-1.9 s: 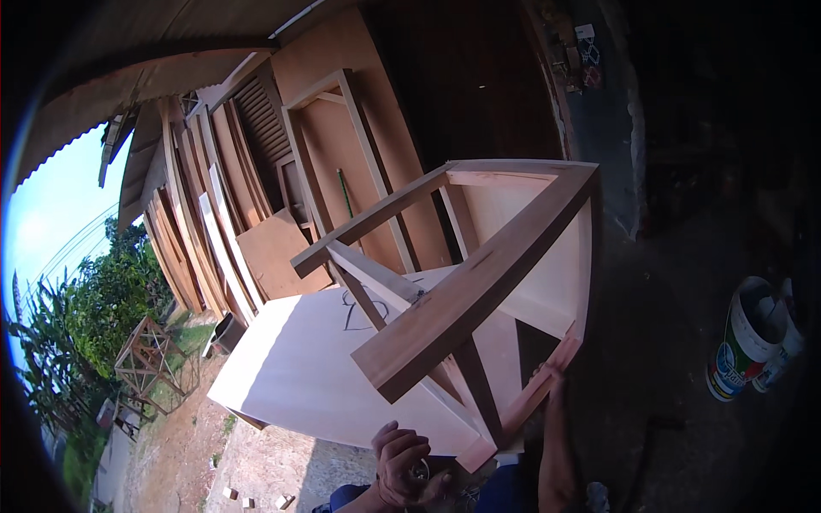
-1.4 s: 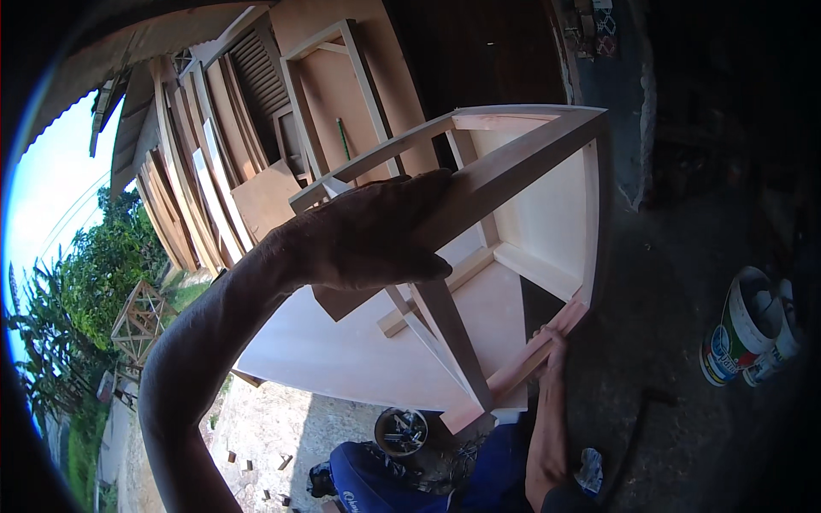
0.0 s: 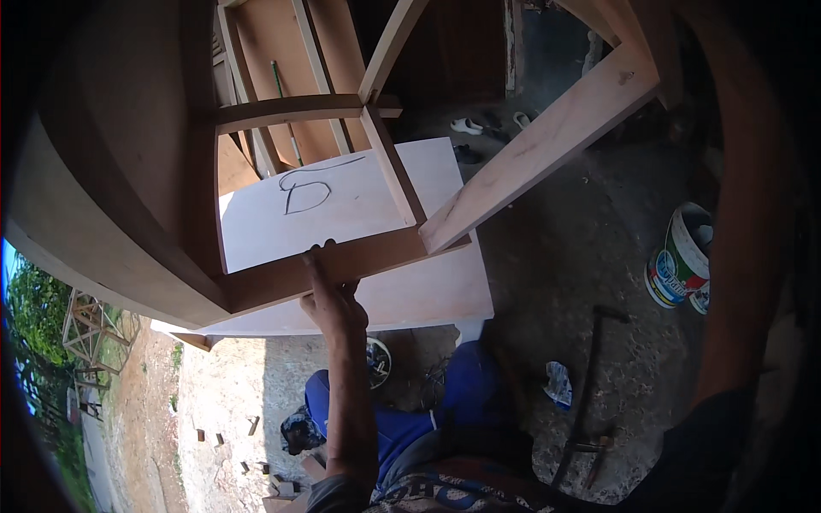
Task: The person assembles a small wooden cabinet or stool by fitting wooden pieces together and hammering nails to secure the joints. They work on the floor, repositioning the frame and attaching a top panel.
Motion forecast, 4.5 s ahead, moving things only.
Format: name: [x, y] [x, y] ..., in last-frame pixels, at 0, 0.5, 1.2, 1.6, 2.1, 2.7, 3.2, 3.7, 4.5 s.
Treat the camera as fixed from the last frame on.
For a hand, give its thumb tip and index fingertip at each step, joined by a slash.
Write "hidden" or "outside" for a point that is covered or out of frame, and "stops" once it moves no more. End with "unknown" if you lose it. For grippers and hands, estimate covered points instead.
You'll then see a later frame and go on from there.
wooden stool frame: [295, 154] [368, 207] [385, 208] [385, 210] [404, 212] [394, 217] [394, 230] stops
left hand: [316, 250]/[327, 241] [404, 294]/[414, 287] [406, 290]/[422, 290] [418, 304]/[430, 315] [446, 306]/[441, 305] [489, 340]/[486, 319] [353, 349]/[348, 344] [322, 422]/[321, 422] [319, 416]/[322, 414]
right hand: outside [314, 98]/[270, 97] [326, 127]/[278, 119] [320, 150]/[286, 137] [340, 170]/[287, 138] [557, 258]/[568, 208] [500, 384]/[506, 363] [516, 373]/[516, 361] [521, 373]/[521, 361]

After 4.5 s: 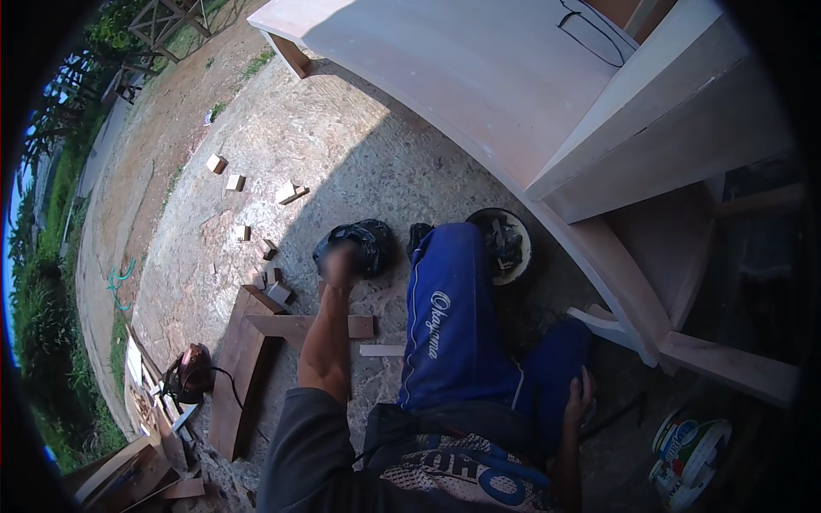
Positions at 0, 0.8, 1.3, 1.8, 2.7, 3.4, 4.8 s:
green-handled hammer: hidden hidden hidden [682, 426] [684, 343] [685, 330] [690, 350]
small metal nail: hidden [602, 298] [660, 328] [664, 332] [661, 332] hidden hidden
left hand: [352, 244]/[356, 243] [591, 298]/[596, 295] [656, 324]/[654, 325] [662, 333]/[664, 337] [659, 337]/[662, 333] [663, 342]/[667, 334] [664, 362]/[671, 333]
right hand: [575, 380]/[581, 369] [560, 419]/[564, 420] [529, 413]/[539, 410] [659, 450]/[680, 434] [696, 405]/[697, 361] [700, 396]/[698, 355] [704, 399]/[705, 364]

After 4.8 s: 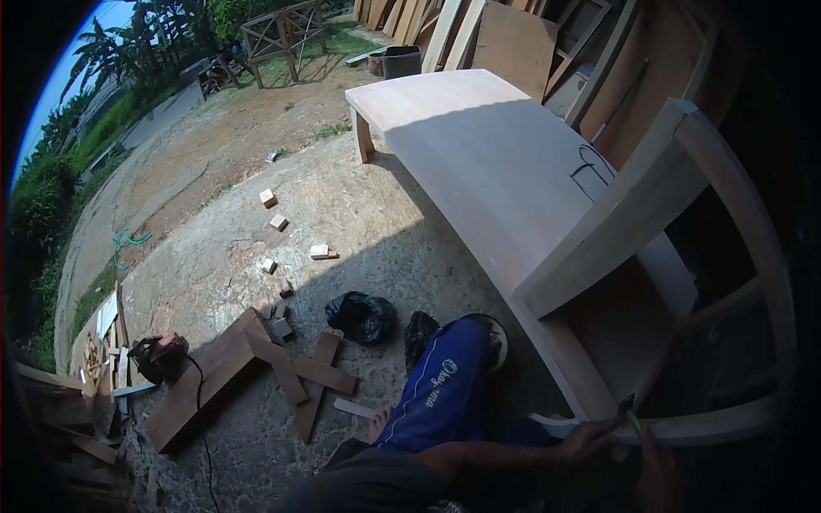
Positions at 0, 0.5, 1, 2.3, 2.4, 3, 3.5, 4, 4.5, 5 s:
green-handled hammer: [631, 416] [631, 408] [627, 409] [630, 420] [633, 417] [639, 427] [635, 426] [627, 428] [653, 424] [624, 432]
left hand: [612, 440]/[619, 417] [606, 435]/[612, 417] [605, 431]/[607, 423] [606, 435]/[608, 425] [606, 431]/[609, 420] [592, 420]/[603, 402] [582, 419]/[605, 385] stops
right hand: [651, 455]/[647, 424] [653, 460]/[648, 421] [648, 464]/[641, 423] [639, 474]/[643, 436] [638, 470]/[644, 433] [633, 471]/[652, 439] [627, 478]/[642, 441] [630, 479]/[640, 439] [638, 467]/[658, 430] [616, 479]/[633, 446]

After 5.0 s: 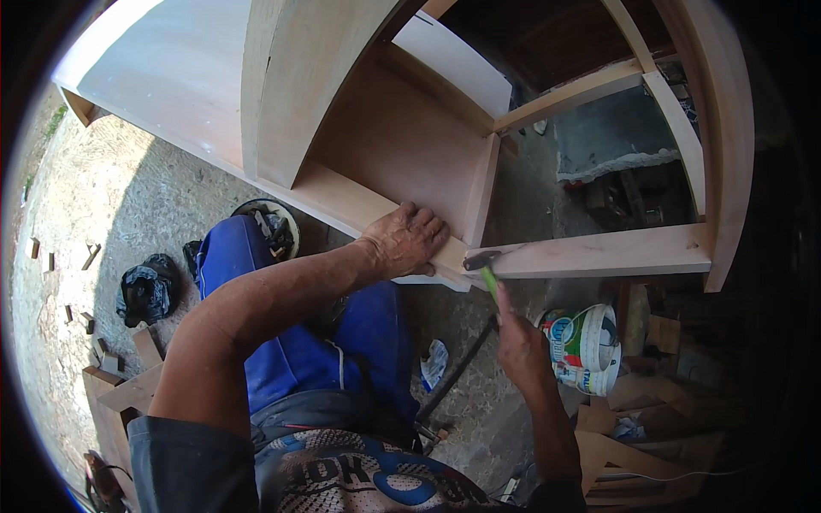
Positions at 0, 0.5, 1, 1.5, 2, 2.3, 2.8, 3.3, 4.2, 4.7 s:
green-handled hammer: [488, 273] [469, 243] [464, 237] [469, 247] [494, 270] [529, 275] [482, 272] [543, 284] [490, 266] [483, 273]
left hand: [429, 276]/[441, 229] [424, 270]/[428, 222] [429, 269]/[425, 221] [429, 268]/[430, 220] [426, 272]/[442, 228] [427, 271]/[442, 227] [431, 264]/[445, 220] [426, 269]/[441, 225] stops
right hand: [506, 328]/[508, 288] [534, 296]/[512, 255] [523, 243]/[492, 227] [530, 264]/[510, 243] [514, 333]/[513, 291] [525, 320]/[527, 278] [511, 333]/[513, 294] [525, 330]/[541, 292] [502, 328]/[511, 287] [502, 321]/[510, 283]

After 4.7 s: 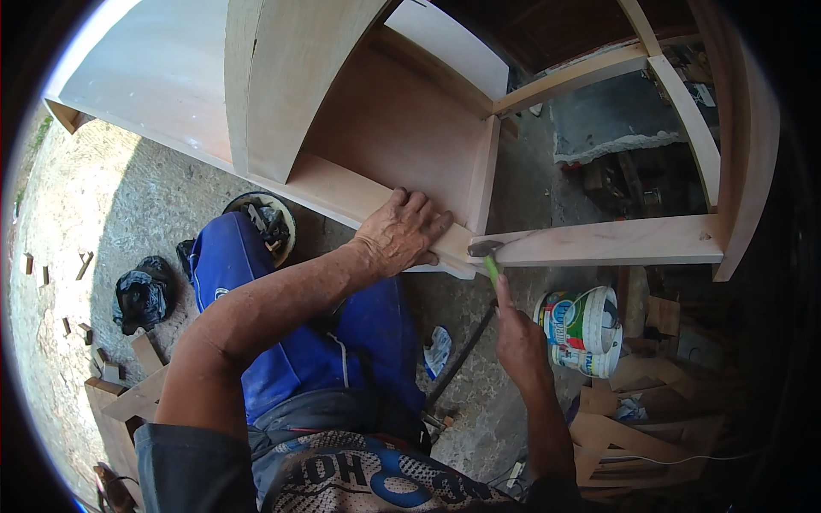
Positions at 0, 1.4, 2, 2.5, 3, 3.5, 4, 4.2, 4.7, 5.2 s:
green-handled hammer: [490, 262] [515, 273] [510, 271] [486, 268] [485, 269] [498, 327] [433, 340] [410, 341] hidden hidden
left hand: [432, 263]/[447, 218] [430, 261]/[444, 215] [430, 259]/[444, 216] [436, 255]/[451, 210] [436, 261]/[450, 216] [427, 257]/[447, 205] [438, 277]/[452, 230] [452, 291]/[463, 244] [444, 190]/[448, 179] [268, 82]/[274, 123]
right hand: [510, 311]/[518, 272] [510, 322]/[523, 284] [505, 318]/[515, 283] [500, 314]/[506, 278] [497, 316]/[503, 282] [480, 353]/[502, 328] [422, 360]/[433, 348] [400, 358]/[404, 350] [380, 319]/[384, 309] [385, 313]/[391, 300]

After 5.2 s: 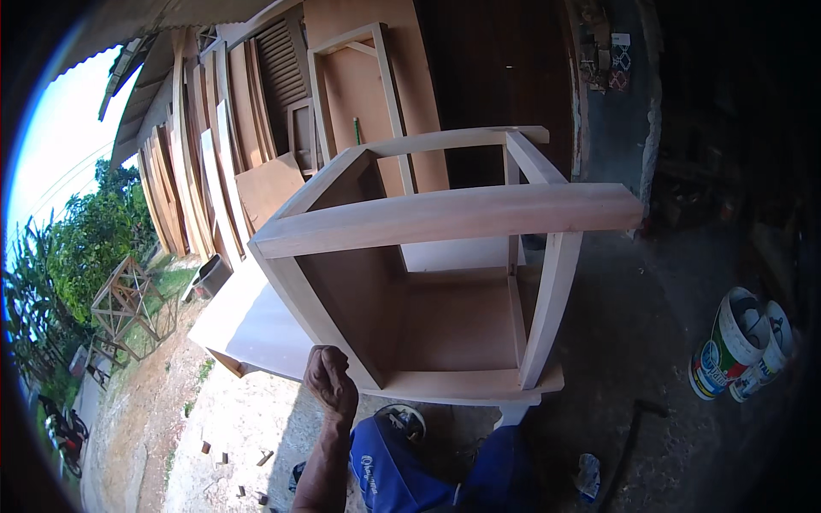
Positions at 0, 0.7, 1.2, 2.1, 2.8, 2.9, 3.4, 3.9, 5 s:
wooden stool frame: [423, 263] [429, 274] [432, 278] [420, 287] [425, 290] [424, 288] [486, 262] [657, 254] [667, 348]
left hand: [327, 349]/[341, 361] [406, 402]/[417, 398] [446, 394]/[465, 403] [442, 385]/[457, 390] [464, 379]/[488, 397] [462, 384]/[487, 398] [466, 362]/[481, 360] [486, 227]/[522, 229] [580, 315]/[593, 315]
right hand: [529, 463]/[534, 451] [560, 411]/[561, 388] [443, 248]/[411, 211] [428, 206]/[381, 185] [431, 218]/[366, 193] [429, 231]/[372, 199] [684, 215]/[628, 84] [783, 297]/[792, 275] [694, 422]/[706, 412]

